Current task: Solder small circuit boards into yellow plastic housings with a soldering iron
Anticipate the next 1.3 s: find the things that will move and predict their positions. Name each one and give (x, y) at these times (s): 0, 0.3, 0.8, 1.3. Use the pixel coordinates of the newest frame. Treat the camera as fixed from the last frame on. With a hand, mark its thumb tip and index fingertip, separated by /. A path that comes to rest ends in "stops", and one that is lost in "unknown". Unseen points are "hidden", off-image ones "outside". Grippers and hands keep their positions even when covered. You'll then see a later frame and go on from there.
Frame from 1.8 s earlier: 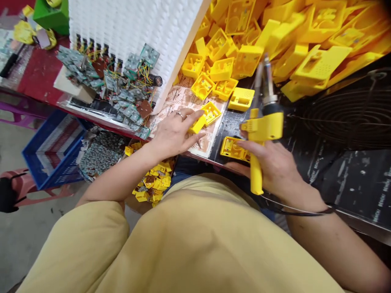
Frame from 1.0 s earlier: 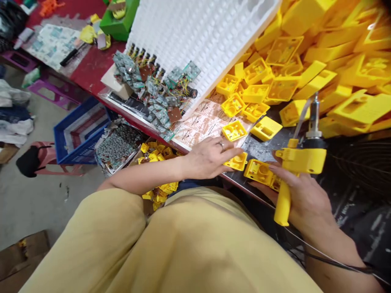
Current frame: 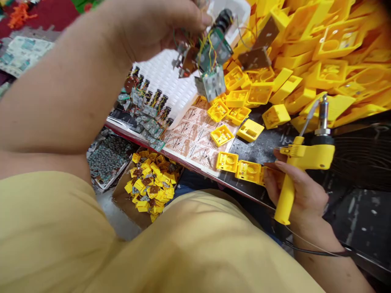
yellow soldering gun: (309, 156) (333, 156) (321, 154) (316, 156)
bunch of wired circuit boards: (206, 55) (209, 125) (193, 136) (193, 136)
small green wired circuit board: hidden hidden (229, 115) (225, 57)
left hand: (203, 33)/(194, 30) (219, 114)/(207, 109) (231, 126)/(229, 112) (220, 71)/(206, 69)
right hand: (263, 173)/(271, 163) (277, 175)/(297, 162) (264, 174)/(275, 167) (261, 176)/(274, 168)

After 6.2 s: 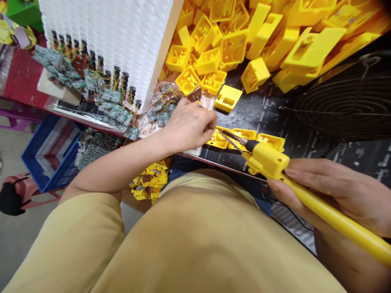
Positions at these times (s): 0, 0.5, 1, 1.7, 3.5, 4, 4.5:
yellow soldering gun: hidden hidden (292, 118) (267, 120) hidden hidden (303, 182)
yellow plastic housing: (243, 138) (243, 138) (243, 138) (234, 142) (229, 143) stops
yellow plastic housing: (271, 143) (271, 143) (265, 147) (248, 148) (261, 149) stops
bunch of wired circuit boards: (164, 104) (164, 104) (165, 110) (166, 116) (188, 86) stops
left hand: (210, 129)/(208, 132) (209, 127)/(208, 131) (189, 108)/(189, 109) (177, 89)/(177, 89) (213, 136)/(214, 140) (213, 135)/(206, 141) (217, 139)/(212, 144)

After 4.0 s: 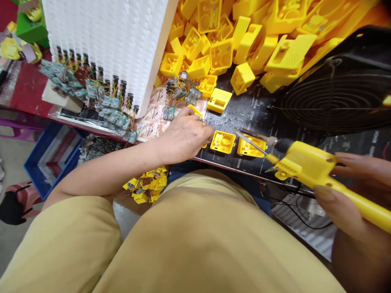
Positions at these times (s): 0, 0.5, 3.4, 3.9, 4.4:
yellow soldering gun: hidden (289, 174) hidden (296, 118) (273, 121)
yellow plastic housing: (252, 146) (252, 146) (252, 146) (251, 145) (240, 143)
small green wired circuit board: hidden hidden hidden (169, 79) (168, 33)
left hand: (206, 135)/(200, 141) (209, 139)/(206, 144) (213, 134)/(209, 139) (190, 79)/(182, 76) (178, 64)/(174, 74)

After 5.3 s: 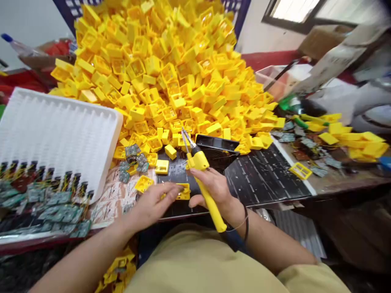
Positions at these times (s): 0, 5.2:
yellow soldering gun: (199, 163) (223, 177)
left hand: (177, 185)/(183, 186) (234, 192)/(222, 183)

